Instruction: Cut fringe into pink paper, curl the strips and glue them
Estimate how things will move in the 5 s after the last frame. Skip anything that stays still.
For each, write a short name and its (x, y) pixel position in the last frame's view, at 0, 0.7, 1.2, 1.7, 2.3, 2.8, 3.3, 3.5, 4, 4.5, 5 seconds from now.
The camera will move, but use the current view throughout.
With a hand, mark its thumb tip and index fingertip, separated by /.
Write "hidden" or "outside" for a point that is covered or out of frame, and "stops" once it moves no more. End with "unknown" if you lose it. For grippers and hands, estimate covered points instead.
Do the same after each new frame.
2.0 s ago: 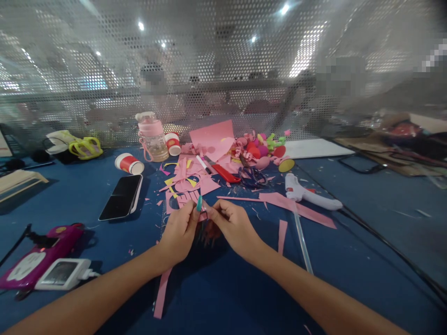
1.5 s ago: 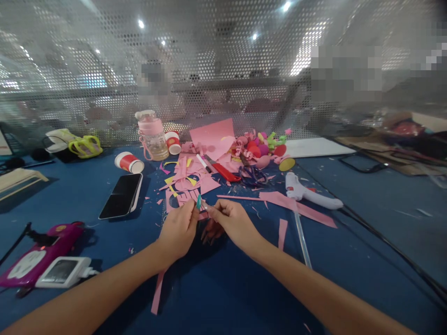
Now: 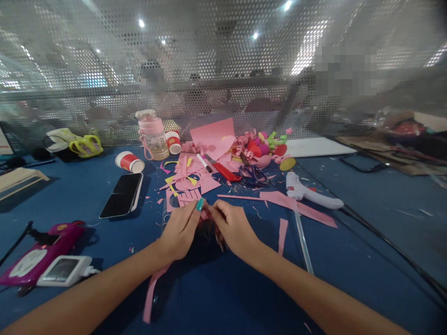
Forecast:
left hand: (201, 205)/(205, 217) (202, 205)/(202, 214) (200, 206)/(199, 215) (202, 203)/(202, 214) (201, 203)/(196, 216) (203, 203)/(195, 216) (199, 198)/(202, 214) (205, 203)/(199, 216) (202, 202)/(199, 219) (203, 212)/(206, 223) (201, 211)/(197, 222)
right hand: (209, 206)/(215, 221) (208, 207)/(214, 219) (208, 208)/(211, 218) (207, 208)/(211, 219) (208, 209)/(212, 219) (207, 209)/(212, 219) (212, 206)/(216, 217) (209, 208)/(212, 218) (216, 199)/(218, 212) (205, 209)/(211, 220) (209, 204)/(211, 216)

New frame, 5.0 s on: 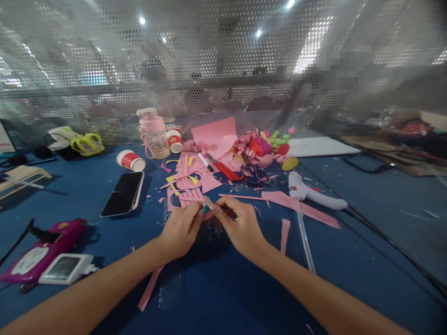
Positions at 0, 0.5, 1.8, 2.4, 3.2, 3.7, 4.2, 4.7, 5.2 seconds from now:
long pink paper strip: (155, 275) (155, 275) (159, 273) (158, 269) (166, 277) (177, 274) (181, 272) stops
left hand: (202, 210)/(199, 222) (202, 208)/(197, 219) (196, 207)/(197, 216) (201, 199)/(205, 213) (211, 210)/(202, 221) (202, 199)/(200, 211) (204, 202)/(205, 213) (203, 202)/(199, 215) (208, 203)/(207, 216)
right hand: (211, 204)/(212, 216) (213, 201)/(216, 213) (204, 210)/(219, 215) (205, 214)/(214, 221) (207, 217)/(214, 221) (211, 201)/(217, 216) (207, 206)/(213, 221) (208, 205)/(214, 222) (212, 209)/(218, 216)

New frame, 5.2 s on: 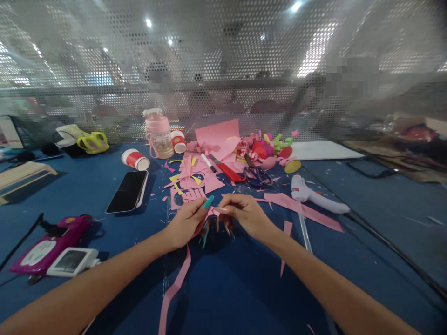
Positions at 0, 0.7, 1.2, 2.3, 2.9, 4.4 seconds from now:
long pink paper strip: (184, 267) (172, 258) (162, 262) (162, 259) (171, 260) (211, 241)
left hand: (212, 202)/(211, 215) (211, 199)/(208, 211) (208, 211)/(204, 220) (213, 201)/(214, 216) (218, 209)/(208, 212) (214, 204)/(209, 214)
right hand: (216, 208)/(222, 215) (218, 204)/(219, 213) (211, 216)/(214, 216) (210, 213)/(216, 218) (218, 196)/(216, 217) (215, 197)/(216, 209)

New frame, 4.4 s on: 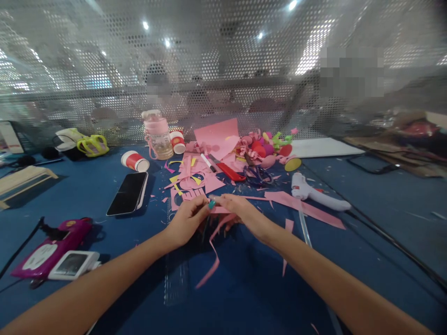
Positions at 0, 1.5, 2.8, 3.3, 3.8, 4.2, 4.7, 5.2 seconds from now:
long pink paper strip: (212, 241) (253, 253) (261, 255) (258, 262) (260, 267) (261, 265) (256, 253) (258, 265)
left hand: (214, 204)/(210, 214) (210, 199)/(209, 210) (214, 216)/(211, 219) (212, 205)/(213, 216) (207, 198)/(209, 212) (201, 196)/(206, 213) (203, 203)/(205, 210) (206, 199)/(207, 210)
right hand: (214, 197)/(216, 209) (209, 204)/(211, 211) (206, 213)/(214, 223) (209, 204)/(214, 214) stops

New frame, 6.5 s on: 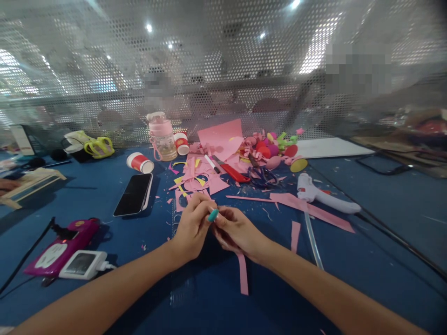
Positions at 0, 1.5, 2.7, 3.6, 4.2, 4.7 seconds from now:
long pink paper strip: (242, 264) (246, 266) (253, 243) (256, 228) (253, 230) (253, 231)
left hand: (213, 212)/(219, 215) (214, 216)/(221, 201) (213, 203)/(215, 191) (231, 200)/(234, 188) (235, 203)/(242, 191) (237, 201)/(245, 196)
right hand: (212, 212)/(216, 227) (212, 208)/(214, 215) (217, 206)/(216, 201) (235, 190)/(237, 200) (234, 192)/(233, 200) (231, 195)/(230, 200)

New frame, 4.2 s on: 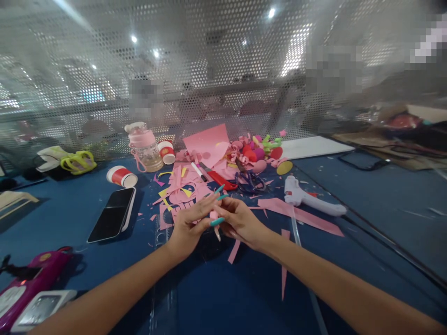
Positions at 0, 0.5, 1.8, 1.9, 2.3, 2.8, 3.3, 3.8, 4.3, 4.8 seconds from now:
long pink paper strip: (235, 248) (236, 248) (232, 245) (231, 247) (233, 251) (237, 250) (234, 255) (235, 259) (233, 253) (227, 241)
left hand: (217, 217)/(224, 203) (219, 215)/(227, 208) (204, 202)/(217, 203) (204, 203)/(214, 211) (217, 217)/(218, 193) (213, 211)/(221, 200) (213, 213)/(218, 204) (209, 212)/(218, 195) (215, 210)/(219, 195) (219, 227)/(218, 214)
right hand: (214, 206)/(215, 213) (211, 209)/(213, 213) (211, 207)/(215, 216) (210, 209)/(213, 216) (205, 219)/(215, 218) (211, 204)/(218, 215) (212, 206)/(209, 217) (207, 207)/(208, 219) (208, 212)/(213, 219) (206, 222)/(213, 221)

